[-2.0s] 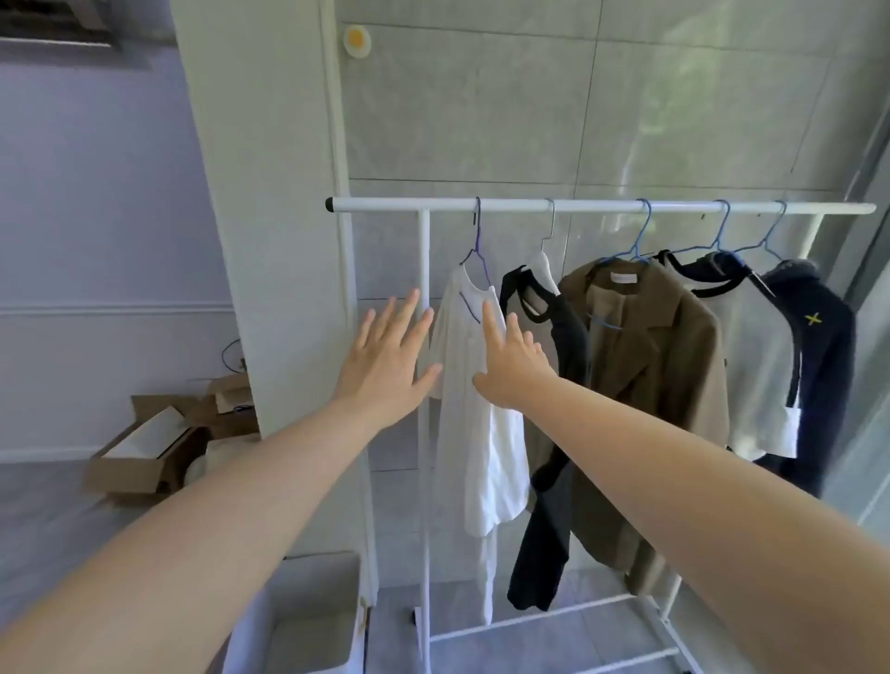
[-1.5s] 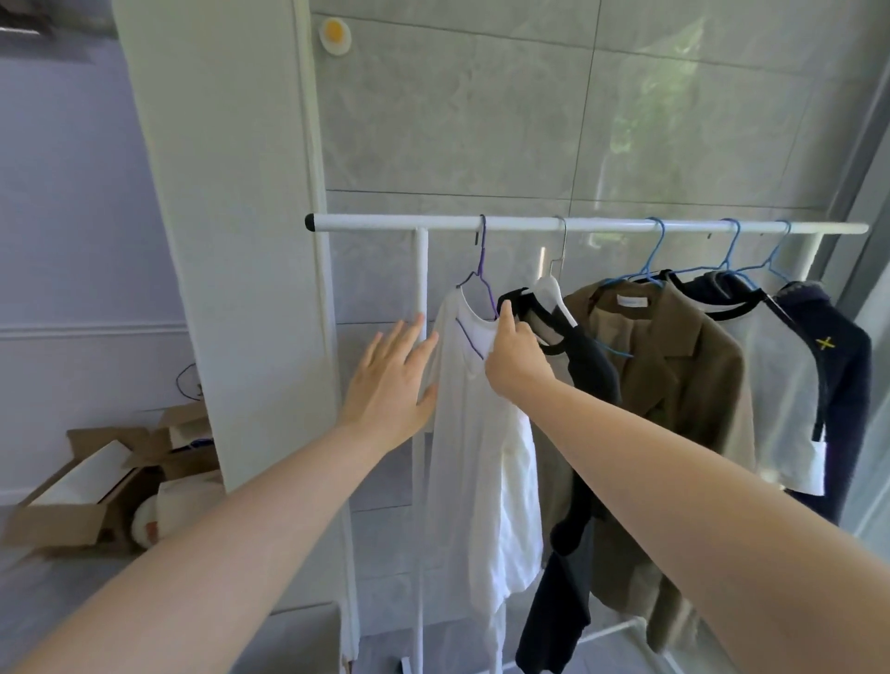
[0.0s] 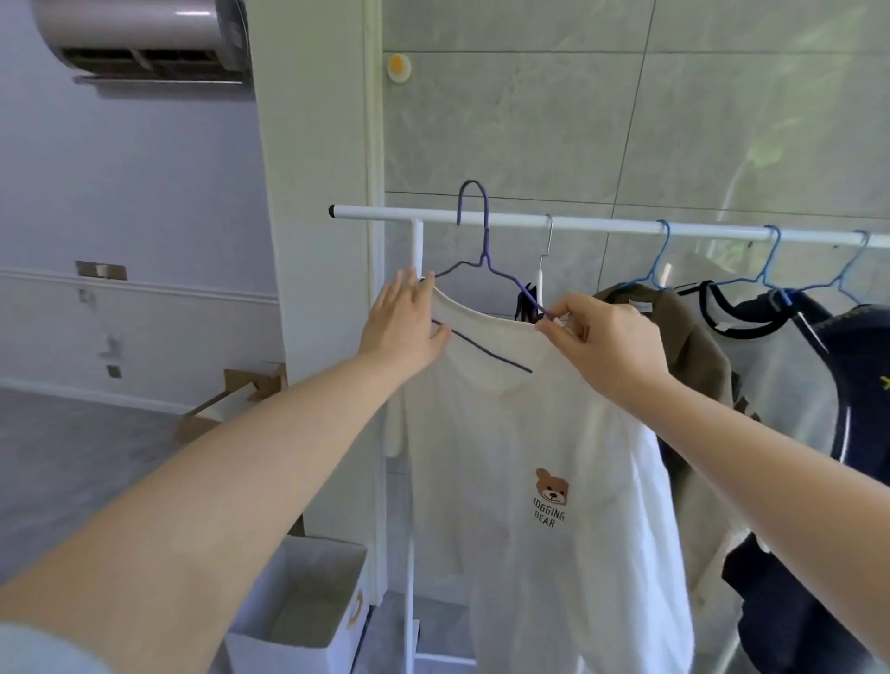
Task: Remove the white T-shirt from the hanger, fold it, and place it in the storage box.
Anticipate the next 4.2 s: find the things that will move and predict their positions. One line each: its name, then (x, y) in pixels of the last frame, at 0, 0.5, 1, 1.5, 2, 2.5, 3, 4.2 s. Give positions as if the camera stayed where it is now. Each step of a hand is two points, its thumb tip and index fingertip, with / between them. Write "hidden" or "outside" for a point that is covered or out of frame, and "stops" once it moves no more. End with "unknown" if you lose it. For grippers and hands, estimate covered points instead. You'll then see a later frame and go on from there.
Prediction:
white T-shirt with bear print: (535, 507) (440, 514) (281, 492) (247, 479) (240, 472) (185, 542) (128, 557) (119, 565)
purple wire hanger: (484, 278) (474, 261) (337, 259) (287, 259) (268, 256) (277, 259) (282, 301) (346, 326)
left hand: (444, 321)/(426, 271) (367, 269)/(353, 281) (208, 250)/(189, 260) (149, 261)/(93, 282) (126, 264)/(78, 287) (141, 279)/(110, 302) (145, 314)/(123, 333) (80, 288)/(103, 309)
right hand: (547, 318)/(557, 323) (558, 305)/(561, 306) (449, 343)/(470, 361) (428, 344)/(421, 364) (406, 386)/(386, 376) (445, 372)/(452, 341) (388, 301)/(377, 313) (388, 347)/(410, 391)

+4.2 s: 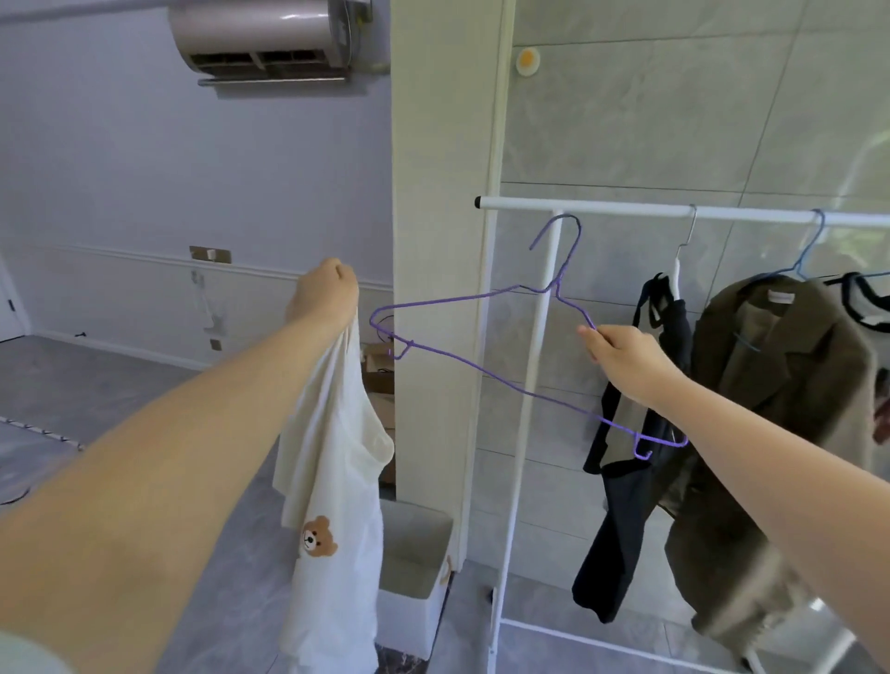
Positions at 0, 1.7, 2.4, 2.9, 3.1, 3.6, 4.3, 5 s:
white T-shirt with bear print: (338, 493) (490, 439) (456, 479) (177, 593) outside outside outside outside
purple wire hanger: (545, 306) (630, 259) (622, 277) hidden hidden hidden hidden hidden
left hand: (332, 268)/(341, 286) (483, 321)/(492, 332) (414, 318)/(428, 330) (67, 383)/(81, 408) outside outside outside outside
right hand: (582, 325)/(601, 365) (636, 274)/(633, 265) (459, 381)/(443, 340) (298, 467)/(294, 469) (205, 437)/(209, 442) outside outside outside

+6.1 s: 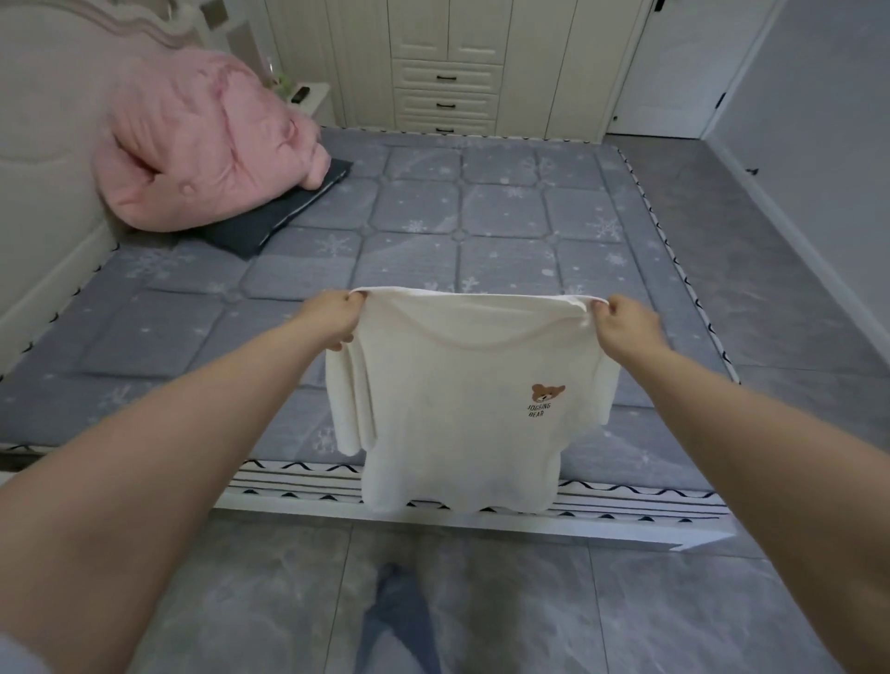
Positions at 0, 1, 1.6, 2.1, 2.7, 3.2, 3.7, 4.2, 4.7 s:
white T-shirt with bear print: (463, 410) (464, 321) (453, 335) (456, 354) (457, 356) (458, 374) stops
left hand: (358, 290)/(360, 310) (388, 219)/(386, 235) (410, 251)/(403, 264) (405, 279)/(398, 289) (411, 273)/(402, 279) (443, 333)/(443, 318) (439, 398)/(435, 378) (450, 405)/(439, 383) (372, 335)/(365, 340)
right hand: (602, 299)/(603, 318) (548, 229)/(552, 240) (517, 264)/(523, 273) (510, 288)/(513, 294) (508, 283)/(512, 286) (462, 350)/(466, 332) (459, 406)/(461, 389) (467, 413)/(459, 399) (434, 366)/(424, 363)

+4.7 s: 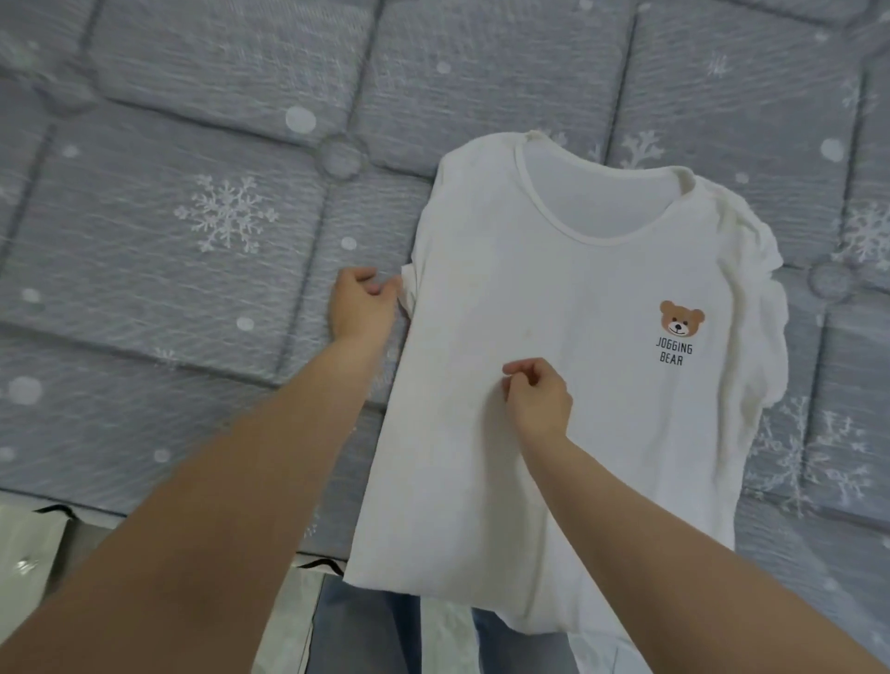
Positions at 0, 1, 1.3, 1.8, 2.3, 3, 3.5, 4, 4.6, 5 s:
white T-shirt with bear print: (577, 389) (520, 370) (524, 361) (528, 366) (529, 361) (531, 367) (526, 338) (531, 358) (535, 366) (521, 398)
left hand: (399, 276)/(380, 278) (279, 258)/(280, 228) (299, 272)/(281, 256) (359, 265)/(347, 283) (310, 228)/(327, 210) (252, 189)/(233, 206) (247, 196)/(242, 226) (242, 181)/(229, 215) (304, 179)/(290, 189) (469, 224)/(454, 208)
right hand: (526, 385)/(506, 371) (381, 223)/(363, 201) (401, 224)/(413, 211) (364, 180)/(355, 173) (344, 175)/(375, 188) (425, 180)/(416, 171) (252, 277)/(300, 250) (283, 266)/(284, 264) (317, 240)/(306, 259) (445, 179)/(413, 206)

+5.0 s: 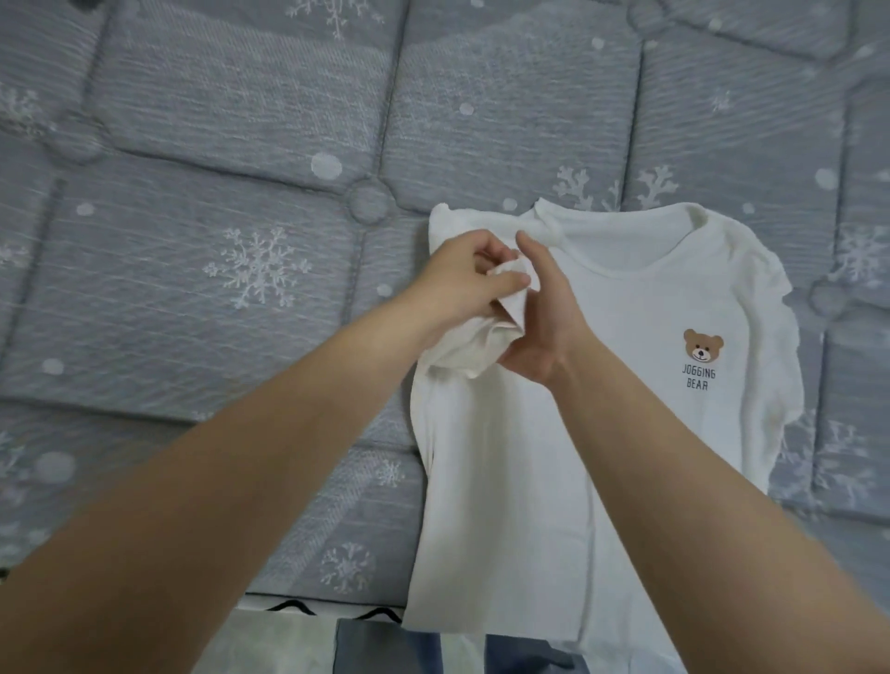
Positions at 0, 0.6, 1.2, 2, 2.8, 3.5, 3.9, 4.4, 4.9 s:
white T-shirt with bear print: (570, 438) (589, 434) (598, 421) (593, 421) (593, 421) (593, 421) (593, 421) (560, 413) (567, 417)
left hand: (529, 283)/(513, 268) (532, 341)/(548, 292) (486, 202)/(464, 210) (506, 312)/(508, 265) (496, 512)/(484, 454) (454, 520)/(443, 510) (574, 491)/(568, 501) (796, 440)/(794, 427) (821, 393)/(809, 372)
right hand: (504, 241)/(467, 264) (578, 326)/(563, 322) (533, 197)/(540, 208) (509, 323)/(521, 282) (534, 494)/(534, 437) (568, 531)/(548, 500) (664, 446)/(672, 413) (801, 405)/(828, 399) (801, 345)/(757, 362)

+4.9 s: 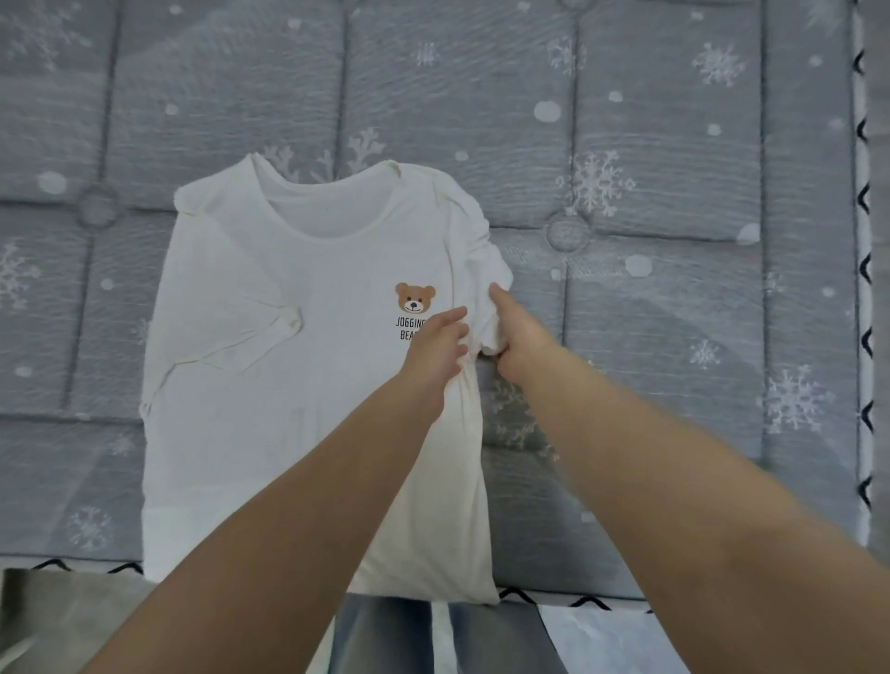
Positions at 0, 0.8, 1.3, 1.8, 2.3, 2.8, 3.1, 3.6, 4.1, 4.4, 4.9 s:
white T-shirt with bear print: (320, 382) (372, 391) (380, 385) (389, 386) (335, 365) (328, 369) (326, 377) stops
left hand: (463, 327)/(469, 309) (484, 229)/(494, 195) (502, 195)/(507, 192) (520, 210)/(534, 195) (552, 362)/(551, 325) (534, 311)/(539, 309) (451, 348)/(452, 346) (417, 347)/(409, 341) (405, 354)/(399, 350) (420, 349)/(400, 347) (396, 364)/(391, 366)
right hand: (480, 283)/(477, 307) (543, 256)/(578, 232) (591, 263)/(637, 222) (616, 294)/(653, 272) (589, 252)/(603, 262) (552, 206)/(568, 209) (421, 235)/(424, 223) (443, 247)/(417, 201) (466, 210)/(460, 200) (377, 304)/(404, 294) (371, 292)/(362, 280)

